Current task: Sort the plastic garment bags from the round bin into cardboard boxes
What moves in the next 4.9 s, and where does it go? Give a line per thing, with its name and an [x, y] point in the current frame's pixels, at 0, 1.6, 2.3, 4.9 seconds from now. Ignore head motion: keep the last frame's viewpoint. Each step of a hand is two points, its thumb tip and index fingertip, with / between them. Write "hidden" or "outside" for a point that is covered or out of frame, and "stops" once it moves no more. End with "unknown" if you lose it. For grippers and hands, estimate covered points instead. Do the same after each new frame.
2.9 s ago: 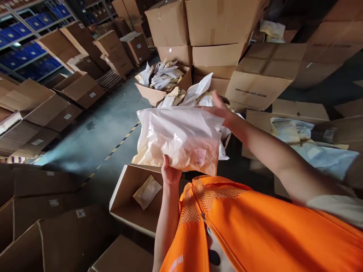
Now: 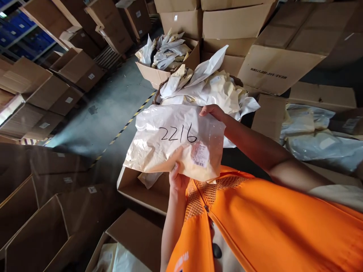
frosted garment bag with barcode: hidden [179, 121] [169, 129] hidden
left hand: [177, 158]/[182, 151] [154, 138]/[163, 126] [148, 149]/[155, 138] unknown
right hand: [199, 115]/[192, 117] [225, 117]/[219, 108] [202, 123]/[199, 118] unknown

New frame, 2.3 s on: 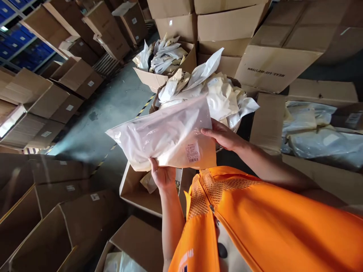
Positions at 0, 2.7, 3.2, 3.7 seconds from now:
frosted garment bag with barcode: hidden hidden outside [212, 220]

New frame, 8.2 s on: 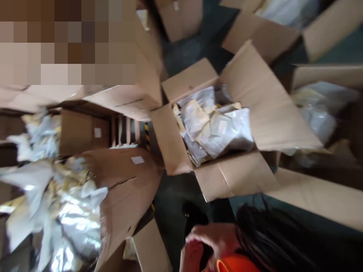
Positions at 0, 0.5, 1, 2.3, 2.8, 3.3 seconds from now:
white and yellow garment bag: hidden hidden [64, 244] [104, 174] [210, 149] [210, 149]
white and yellow garment bag: hidden hidden hidden hidden [61, 209] outside

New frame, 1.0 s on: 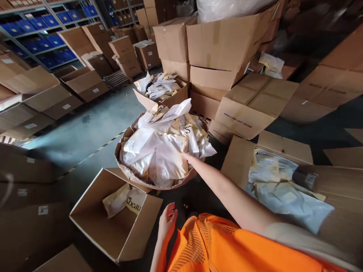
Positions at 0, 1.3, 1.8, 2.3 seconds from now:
white and yellow garment bag: [164, 155] [238, 149] [306, 205] [306, 205]
white and yellow garment bag: hidden hidden [191, 139] [210, 158]
left hand: [178, 209]/[175, 204] [205, 185]/[201, 178] [190, 146]/[193, 149] [206, 161]/[202, 164]
right hand: [178, 148]/[179, 152] [265, 176]/[268, 174] [244, 181]/[247, 181] [224, 172]/[250, 154]

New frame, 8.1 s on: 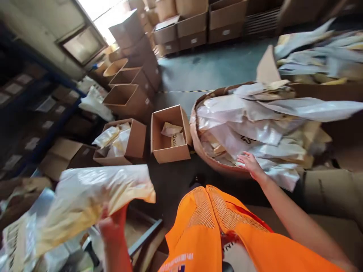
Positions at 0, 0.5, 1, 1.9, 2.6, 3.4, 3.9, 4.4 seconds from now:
frosted plastic garment bag: hidden hidden hidden hidden hidden [263, 125] [258, 122] [270, 145]

